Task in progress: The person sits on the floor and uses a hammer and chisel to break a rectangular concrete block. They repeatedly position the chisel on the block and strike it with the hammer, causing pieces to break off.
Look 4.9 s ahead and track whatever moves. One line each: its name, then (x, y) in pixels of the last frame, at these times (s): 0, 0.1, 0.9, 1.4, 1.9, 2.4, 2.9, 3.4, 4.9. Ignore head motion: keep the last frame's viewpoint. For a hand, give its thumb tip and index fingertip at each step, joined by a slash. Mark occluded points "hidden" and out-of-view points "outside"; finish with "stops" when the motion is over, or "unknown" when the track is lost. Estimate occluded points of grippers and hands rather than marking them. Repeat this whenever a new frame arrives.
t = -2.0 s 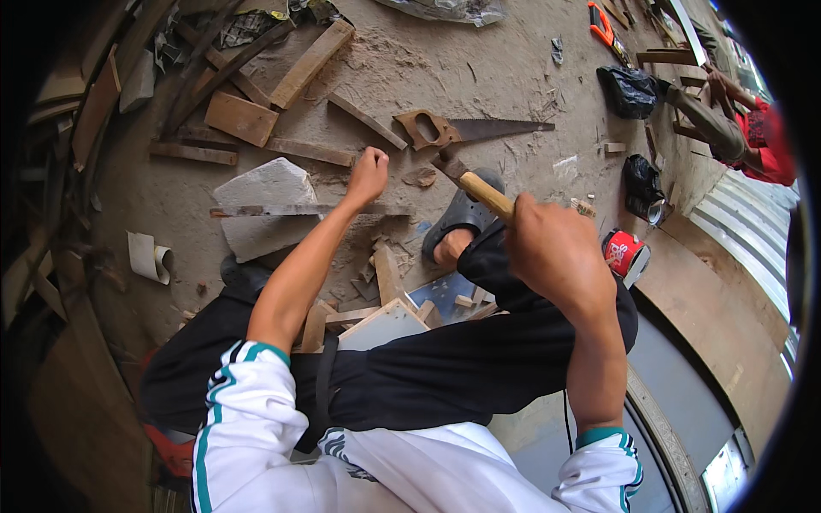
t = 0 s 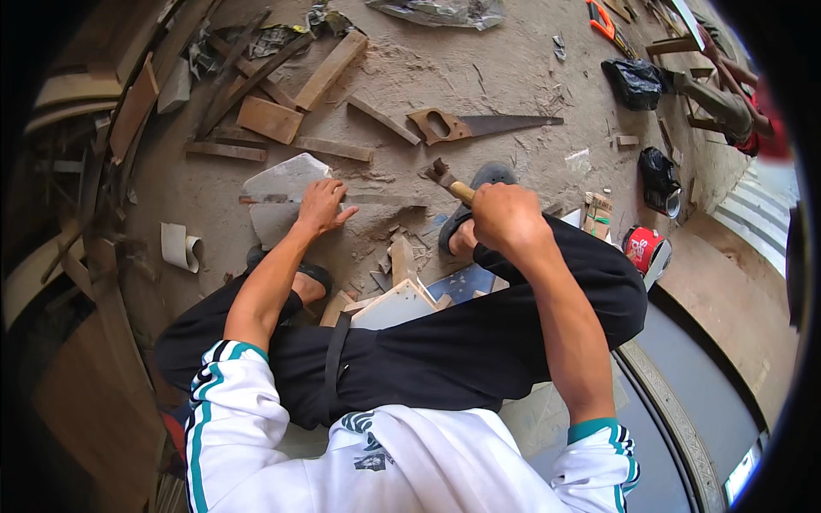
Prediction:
claw hammer with wooden handle: (459, 190) (453, 193) (442, 188) (432, 205) (400, 197) (373, 183) (384, 197) (371, 182) (375, 171)
narrow brown wooden strip: (333, 199) (328, 203) (304, 217) (278, 215) (279, 214) (273, 217) (286, 212) stops
left hand: (352, 202)/(344, 187) (348, 209)/(341, 193) (320, 218)/(304, 199) (298, 211)/(296, 195) (291, 215)/(289, 192) (313, 220)/(300, 191) (320, 200)/(318, 189) (326, 189)/(312, 167) (337, 199)/(315, 164)
right hand: (483, 233)/(481, 216) (482, 235)/(481, 217) (474, 206)/(486, 200) (444, 211)/(453, 231) (404, 225)/(407, 227) (371, 196)/(384, 208) (387, 218)/(394, 220) (371, 201)/(383, 208) (356, 191)/(368, 194)

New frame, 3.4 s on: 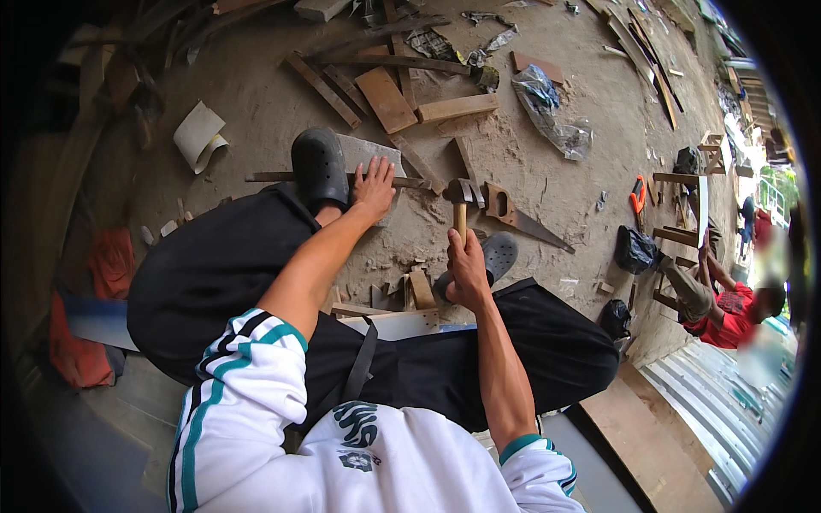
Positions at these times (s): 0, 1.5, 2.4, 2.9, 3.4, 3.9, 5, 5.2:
claw hammer with wooden handle: (460, 217) (463, 211) (453, 215) (445, 219) (439, 216) (438, 215) (519, 206) (566, 248)
left hand: (391, 192)/(392, 167) (396, 207)/(395, 167) (395, 209)/(394, 164) unknown
right hand: (452, 230)/(452, 241) (439, 214)/(442, 223) (432, 216)/(434, 221) (426, 223)/(430, 232) (432, 221)/(436, 229) (429, 227)/(433, 236) (511, 227)/(514, 238) (553, 265)/(558, 270)

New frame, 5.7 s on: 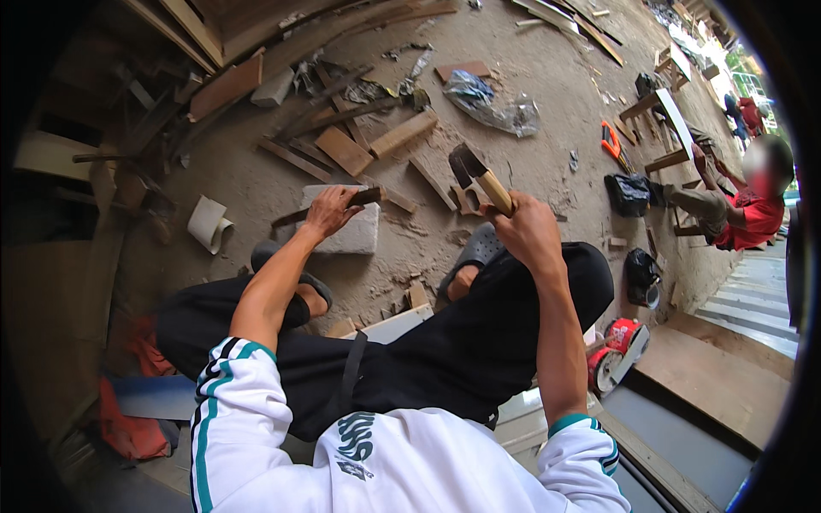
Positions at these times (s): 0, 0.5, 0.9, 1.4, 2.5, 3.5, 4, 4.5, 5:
claw hammer with wooden handle: (491, 189) (488, 166) (479, 192) (446, 219) (388, 214) (328, 192) (319, 208) (336, 204) (335, 196)
narrow brown wooden strip: (328, 206) (304, 110) (354, 199) (387, 229) (375, 226) (372, 228) stops
left hand: (360, 209)/(355, 190) (318, 66)/(293, 65) (329, 164)/(312, 164) (360, 200)/(333, 208) (356, 211)/(331, 204) (327, 200)/(334, 195) (326, 199)/(328, 197) (339, 190)/(340, 194) (325, 179)/(345, 188)
right hand: (489, 209)/(501, 210) (473, 183)/(487, 188) (469, 209)/(489, 211) (449, 244)/(467, 237) (388, 214)/(416, 218) (321, 187)/(329, 181) (304, 196)/(321, 190) (301, 185)/(318, 194) (258, 187)/(287, 186)

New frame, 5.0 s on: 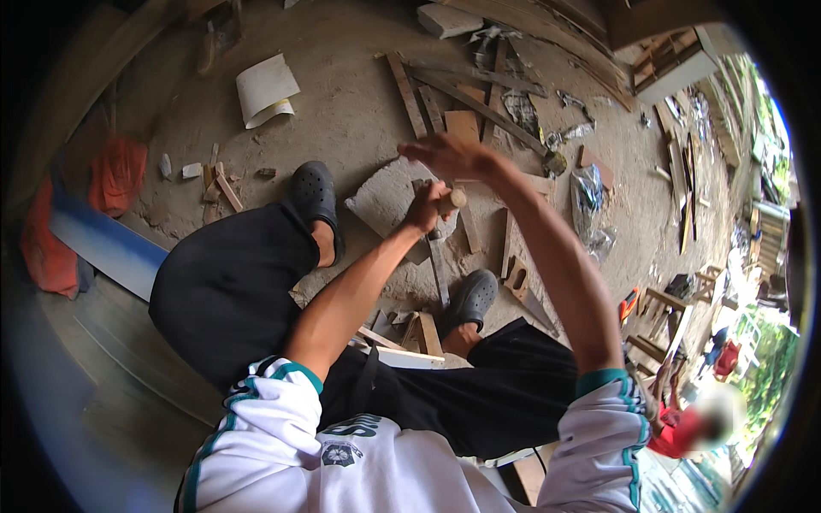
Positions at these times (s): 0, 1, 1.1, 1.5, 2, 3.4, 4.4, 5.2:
claw hammer with wooden handle: (445, 205) (456, 216) (459, 216) (453, 220) (435, 216) (437, 217) (523, 308) (516, 325)
left hand: (452, 184)/(459, 205) (465, 216)/(464, 195) (466, 219)/(464, 196) (463, 223)/(463, 213) (466, 222)/(474, 196) (462, 224)/(462, 201) (442, 247)/(449, 235) (448, 243)/(448, 241)
right hand: (399, 146)/(416, 160) (400, 166)/(440, 124) (401, 151)/(441, 98) (389, 151)/(431, 109) (411, 221)/(443, 177) (404, 223)/(443, 179) (516, 326)/(523, 328) (513, 367)/(524, 351)

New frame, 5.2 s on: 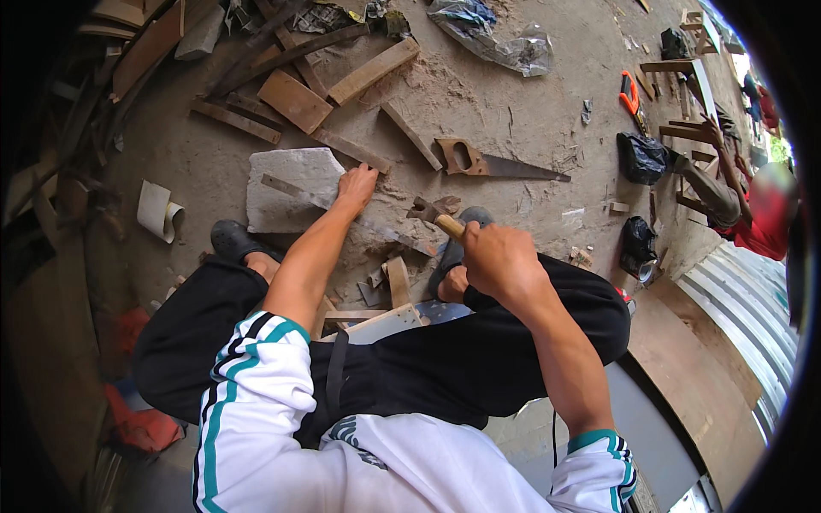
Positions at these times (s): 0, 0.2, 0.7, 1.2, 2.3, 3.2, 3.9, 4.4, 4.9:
claw hammer with wooden handle: (448, 224) (452, 209) (457, 219) (450, 231) (446, 231) (445, 218) (458, 245) (455, 211) (483, 203)
narrow brown wooden strip: (351, 217) (351, 217) (351, 217) (351, 217) (351, 217) (351, 217) (338, 212) (300, 214) (262, 211)
left hand: (368, 179)/(369, 177) (367, 183)/(368, 180) (381, 180)/(382, 179) (390, 189)/(395, 178) (475, 136)/(469, 135) (372, 188)/(366, 198) (342, 205)/(344, 210) (265, 200)/(285, 194) (255, 190)/(252, 177)
right hand: (479, 274)/(482, 245) (481, 265)/(483, 231) (480, 252)/(481, 244) (474, 263)/(471, 255) (454, 271)/(454, 261) (454, 261)/(453, 249) (481, 263)/(476, 256) (475, 240)/(485, 222) (494, 245)/(510, 214)

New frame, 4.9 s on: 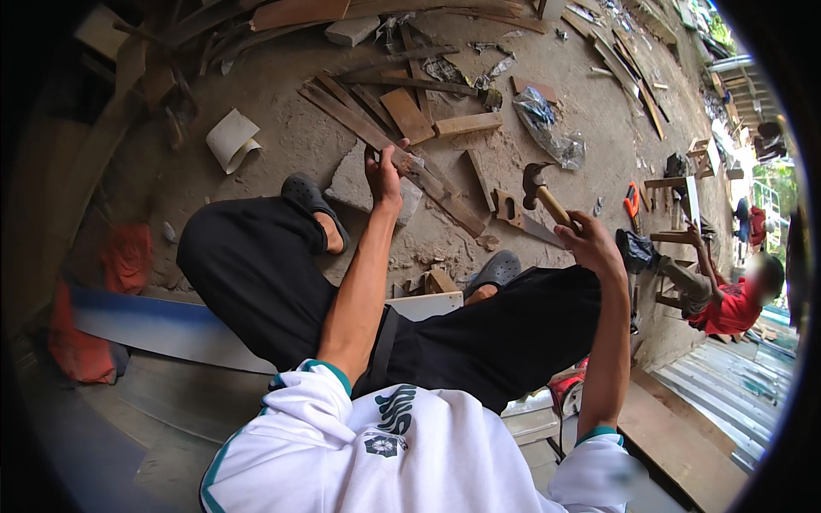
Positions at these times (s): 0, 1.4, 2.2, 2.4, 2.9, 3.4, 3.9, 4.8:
claw hammer with wooden handle: (552, 205) (492, 212) (486, 215) (483, 220) (474, 212) (460, 189) (465, 191) (470, 176)
narrow brown wooden strip: (398, 156) (337, 162) (363, 164) (362, 162) (314, 132) (349, 130) (311, 131) (311, 101)
left hand: (389, 145)/(386, 137) (337, 154)/(337, 158) (374, 171)/(351, 171) (372, 170)/(351, 168) (319, 135)/(302, 132) (356, 131)/(348, 143) (317, 137)/(303, 130) (400, 98)/(394, 87)
right hand: (556, 230)/(563, 221) (508, 234)/(511, 226) (504, 232)/(507, 226) (502, 236)/(504, 231) (496, 229)/(498, 222) (473, 211)/(480, 198) (486, 206)/(488, 199) (492, 192)/(492, 185)

